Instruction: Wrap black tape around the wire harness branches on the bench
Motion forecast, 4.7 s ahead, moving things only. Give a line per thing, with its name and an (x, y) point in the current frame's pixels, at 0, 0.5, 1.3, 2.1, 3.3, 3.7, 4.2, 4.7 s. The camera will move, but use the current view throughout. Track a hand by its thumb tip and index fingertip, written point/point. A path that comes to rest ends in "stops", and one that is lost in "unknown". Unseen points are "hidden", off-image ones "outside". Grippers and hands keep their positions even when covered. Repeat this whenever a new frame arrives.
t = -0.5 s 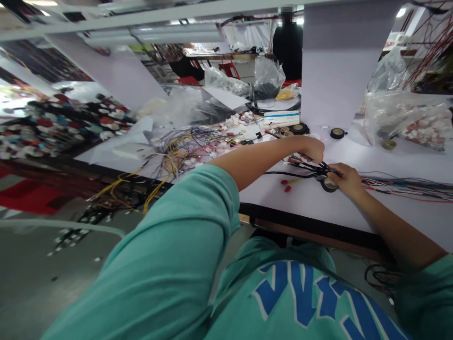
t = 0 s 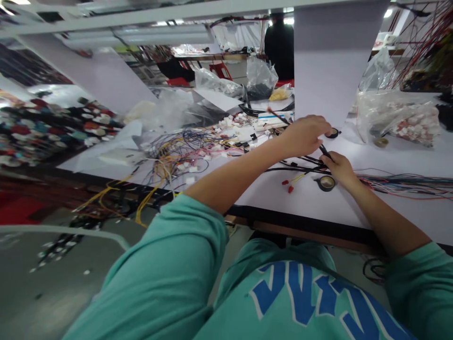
wire harness with black branches: (327, 169) (338, 165) (341, 167) (337, 172) (335, 164) (335, 165) (336, 166) (331, 169)
left hand: (316, 148)/(325, 145) (321, 186)/(324, 178) (328, 161)/(326, 159) unknown
right hand: (319, 158)/(320, 164) (332, 150)/(330, 155) (334, 154)/(334, 157) (327, 162)/(328, 165) (334, 155)/(339, 164) (333, 156)/(337, 165) (335, 157)/(341, 164) (330, 162)/(337, 167)

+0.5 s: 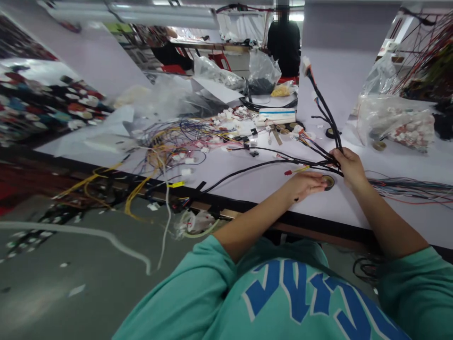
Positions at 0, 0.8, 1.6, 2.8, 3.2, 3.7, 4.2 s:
left hand: (319, 184)/(323, 177) (328, 161)/(326, 158) unknown
right hand: (332, 150)/(330, 154) (335, 154)/(334, 157) (327, 161)/(328, 164) (334, 155)/(338, 163) (333, 156)/(337, 165) (335, 157)/(341, 164) (330, 161)/(336, 167)

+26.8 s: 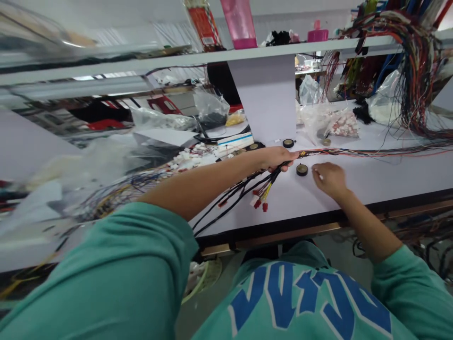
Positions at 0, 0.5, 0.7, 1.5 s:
wire harness with black branches: (294, 156) (301, 175) (308, 189) (299, 188)
black tape roll: (302, 170) (314, 190) (322, 204) (315, 202)
left hand: (304, 157)/(288, 165) (314, 172)/(295, 187) (322, 185)/(301, 201) (309, 199)/(304, 199)
right hand: (314, 167)/(314, 167) (315, 195)/(314, 202) (328, 212)/(322, 218) (312, 205)/(314, 213)

